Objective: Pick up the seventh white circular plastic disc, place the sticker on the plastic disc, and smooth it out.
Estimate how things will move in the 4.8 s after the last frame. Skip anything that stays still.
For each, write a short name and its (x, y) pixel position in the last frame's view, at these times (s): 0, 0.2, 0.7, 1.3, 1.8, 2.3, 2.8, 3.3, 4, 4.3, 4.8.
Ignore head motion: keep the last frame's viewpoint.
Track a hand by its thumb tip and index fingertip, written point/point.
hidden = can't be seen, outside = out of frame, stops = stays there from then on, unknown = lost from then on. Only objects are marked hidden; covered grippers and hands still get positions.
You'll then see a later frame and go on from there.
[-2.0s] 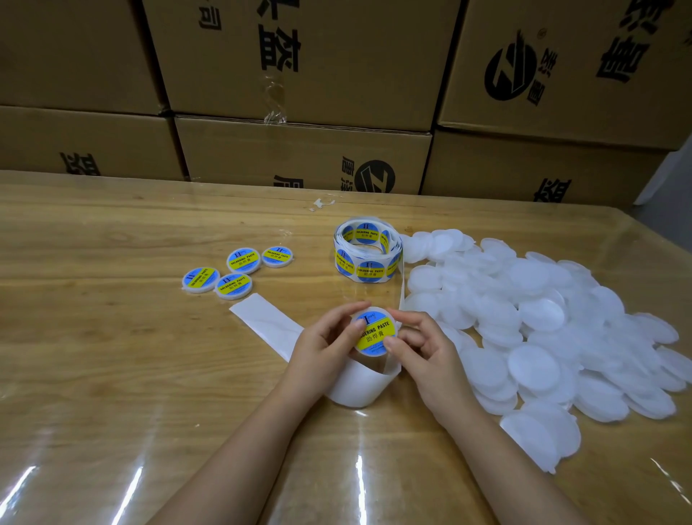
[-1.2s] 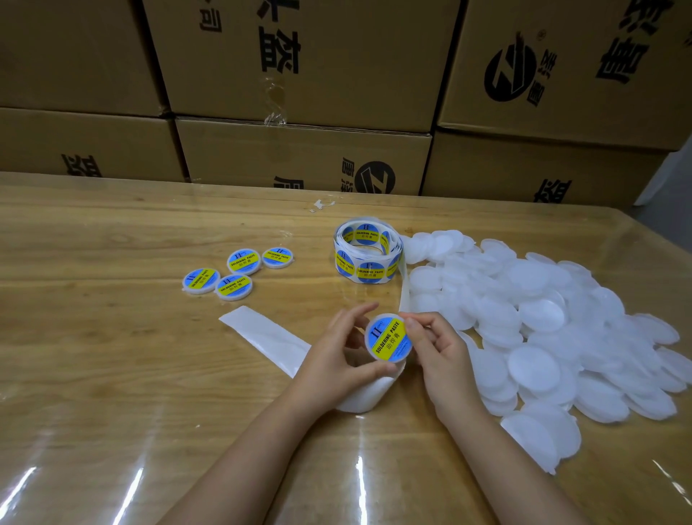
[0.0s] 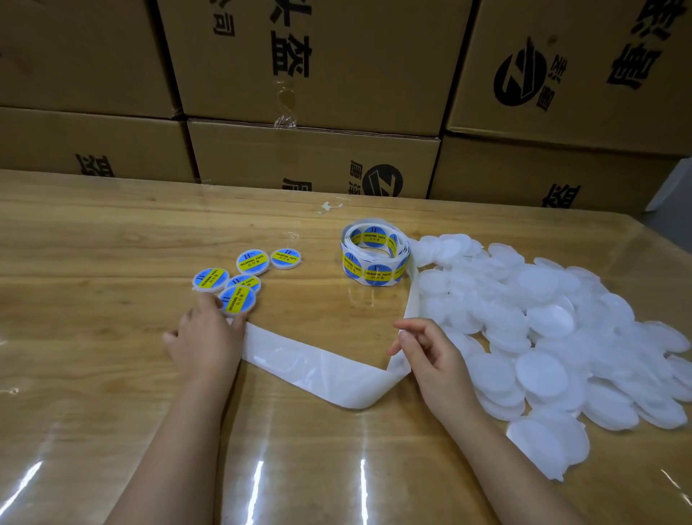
white plastic disc with blue and yellow label: (237, 300) (243, 296) (243, 281) stops
white plastic disc: hidden hidden hidden hidden hidden hidden (398, 352) (373, 353) (362, 366) (353, 351) (334, 342)
left hand: (238, 310)/(215, 306) (239, 312)/(225, 308) (265, 308)/(248, 290) (384, 355)/(379, 343) (338, 329)/(356, 310) (344, 327)/(356, 324) (358, 344)/(365, 338) (375, 345)/(367, 346) (367, 357)/(349, 366) (354, 344)/(341, 351) (332, 332)/(318, 349)
right hand: (402, 333)/(391, 325) (399, 331)/(389, 326) (399, 333)/(389, 329) (411, 329)/(400, 322) (422, 350)/(413, 321) (426, 350)/(414, 330) (402, 334)/(391, 318) (388, 344)/(381, 331) (420, 357)/(407, 345) (419, 356)/(397, 331) (400, 351)/(400, 346)

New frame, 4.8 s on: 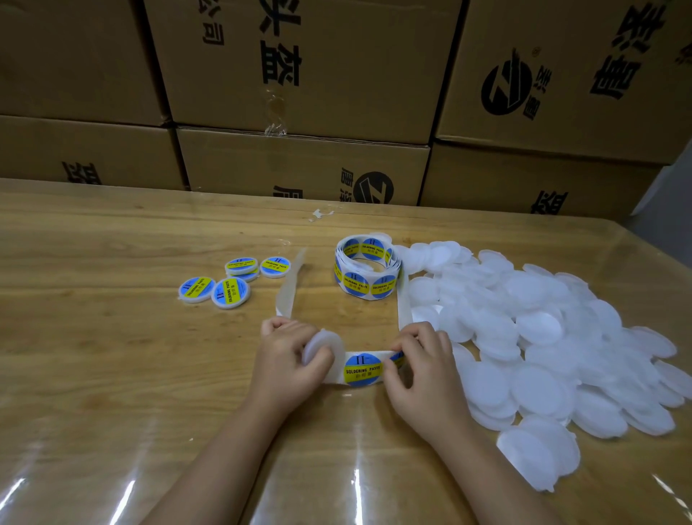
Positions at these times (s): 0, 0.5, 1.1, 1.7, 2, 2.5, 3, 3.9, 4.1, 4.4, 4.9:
white plastic disc: (322, 353) (335, 323) (353, 342) (354, 351) (352, 349) (346, 340) (344, 324) (370, 330) (373, 332) stops
round blue and yellow sticker: (363, 369) (349, 376) (348, 387) (341, 393) (341, 396) (361, 379) (392, 322) (383, 333) stops
left hand: (320, 343)/(306, 359) (331, 317)/(318, 336) (353, 338)/(342, 355) (357, 351)/(333, 367) (357, 347)/(334, 361) (347, 338)/(323, 360) (338, 323)/(329, 350) (365, 344)/(366, 352) (368, 349)/(372, 351) stops
right hand: (389, 360)/(390, 356) (366, 371)/(361, 372) (367, 370)/(360, 372) (355, 376)/(338, 371) (356, 384)/(349, 385) (370, 369)/(362, 368) (408, 335)/(408, 333) (396, 338)/(395, 333) stops

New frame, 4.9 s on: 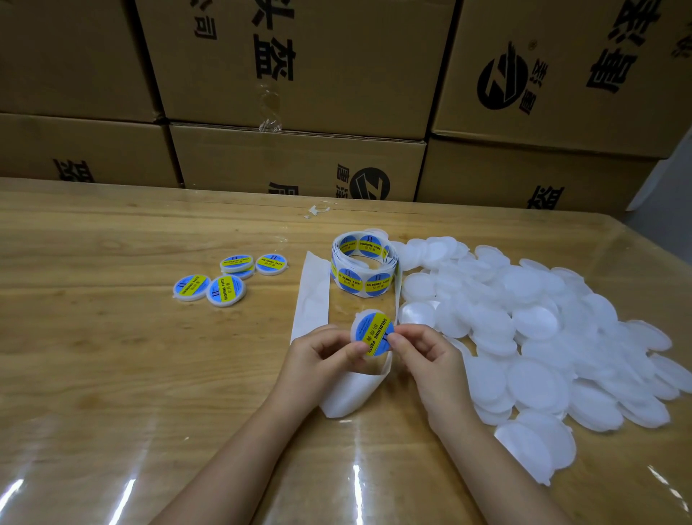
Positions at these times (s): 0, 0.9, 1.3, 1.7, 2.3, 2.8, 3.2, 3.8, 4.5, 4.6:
white plastic disc: (371, 331) (372, 332) (372, 333) (377, 338) (370, 328) (369, 330) (374, 341) (374, 343) (374, 348) (378, 353)
round blue and yellow sticker: (375, 332) (376, 334) (377, 335) (381, 340) (373, 329) (370, 330) (374, 341) (374, 343) (374, 348) (378, 353)
left hand: (366, 342)/(371, 344) (369, 346)/(374, 349) (371, 346)/(370, 357) (377, 352)/(365, 360) (367, 342)/(366, 356) (361, 334)/(365, 350) (358, 339)/(372, 350) (368, 350)/(362, 310) (365, 340)/(374, 317) (370, 342)/(381, 321)
right hand: (389, 336)/(388, 331) (388, 336)/(387, 331) (387, 336)/(386, 334) (387, 338)/(389, 338) (373, 346)/(385, 321) (380, 349)/(385, 319) (389, 337)/(394, 335) (384, 339)/(382, 344) (384, 337)/(383, 351) (378, 337)/(392, 356)

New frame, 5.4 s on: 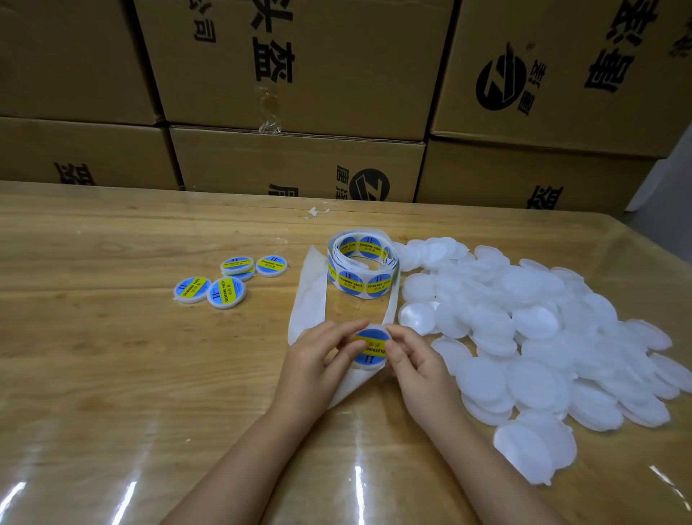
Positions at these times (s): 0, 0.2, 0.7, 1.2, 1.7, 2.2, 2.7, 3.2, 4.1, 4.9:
left hand: (364, 339)/(368, 316) (356, 335)/(361, 311) (364, 346)/(365, 309) (358, 342)/(362, 310) (369, 347)/(366, 315) (359, 338)/(364, 319) (364, 339)/(365, 321) (361, 337)/(367, 332) (361, 346)/(365, 315) (379, 361)/(366, 307)
right hand: (383, 341)/(372, 331) (369, 352)/(370, 329) (383, 342)/(375, 337) (372, 349)/(370, 336) (382, 340)/(377, 344) (385, 339)/(374, 347) (370, 351)/(369, 351) (372, 349)/(366, 339) (367, 352)/(372, 323) (387, 337)/(384, 324)

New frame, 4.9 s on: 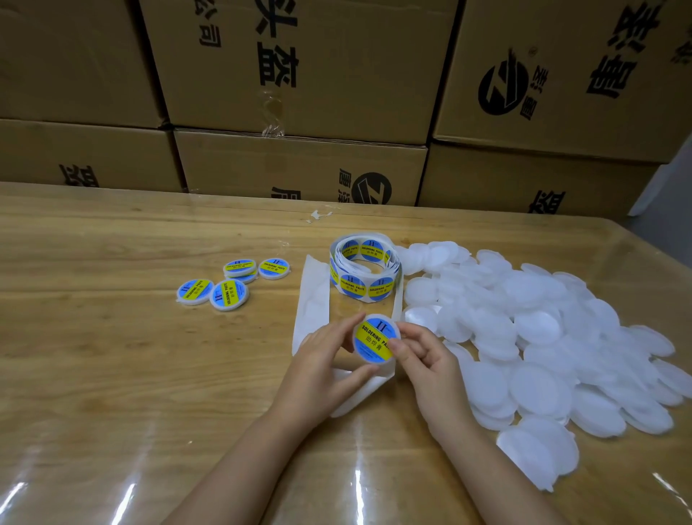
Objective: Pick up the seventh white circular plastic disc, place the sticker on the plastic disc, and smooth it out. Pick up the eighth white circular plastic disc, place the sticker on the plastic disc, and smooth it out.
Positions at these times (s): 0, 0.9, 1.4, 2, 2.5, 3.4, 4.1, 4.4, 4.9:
white plastic disc: (376, 339) (232, 315) (241, 294) stops
round blue and yellow sticker: (376, 339) (232, 315) (241, 294) stops
white plastic disc: hidden hidden hidden hidden hidden (370, 335) (371, 367) (373, 375) (366, 360)
left hand: (381, 365)/(368, 310) (238, 330)/(211, 317) (248, 325)/(240, 310) (280, 312)/(286, 306) (359, 358)/(366, 343) (331, 346)/(349, 332) (356, 351)/(357, 361) (361, 356)/(360, 366) (349, 346)/(351, 355)
right hand: (389, 341)/(386, 328) (393, 338)/(380, 333) (396, 339)/(380, 333) (399, 342)/(384, 333) (406, 354)/(392, 328) (387, 350)/(381, 352) (400, 348)/(382, 318) (406, 353)/(393, 355) (412, 365)/(400, 362)

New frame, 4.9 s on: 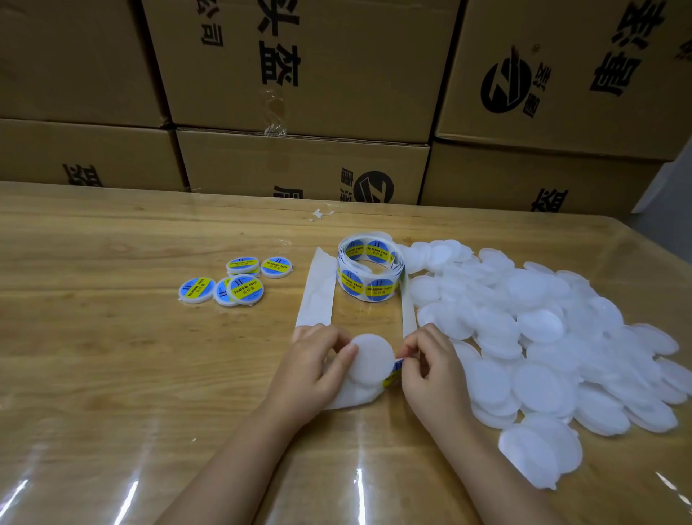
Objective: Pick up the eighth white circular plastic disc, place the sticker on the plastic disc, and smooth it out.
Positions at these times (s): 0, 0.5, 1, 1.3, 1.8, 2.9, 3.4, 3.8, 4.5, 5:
white plastic disc: (369, 358) (351, 329) (327, 318) (328, 316) (353, 327) (341, 330) (330, 324) (322, 305) (356, 311) (370, 325)
round blue and yellow sticker: (394, 373) (394, 373) (394, 373) (356, 383) (348, 390) hidden (358, 376) (388, 327) (433, 309) (395, 325)
left hand: (352, 344)/(354, 354) (339, 330)/(337, 336) (314, 314)/(314, 323) (316, 313)/(312, 323) (349, 329)/(344, 336) (335, 324)/(327, 323) (322, 320)/(319, 329) (312, 308)/(315, 313) (345, 321)/(346, 321) (360, 331)/(364, 334)
right hand: (415, 363)/(403, 360) (394, 372)/(375, 362) (381, 357)/(396, 376) (374, 365)/(379, 377) (362, 370)/(361, 372) (357, 379)/(355, 379) (373, 362)/(368, 361) (409, 334)/(406, 331) (441, 320)/(443, 314) (405, 331)/(406, 326)

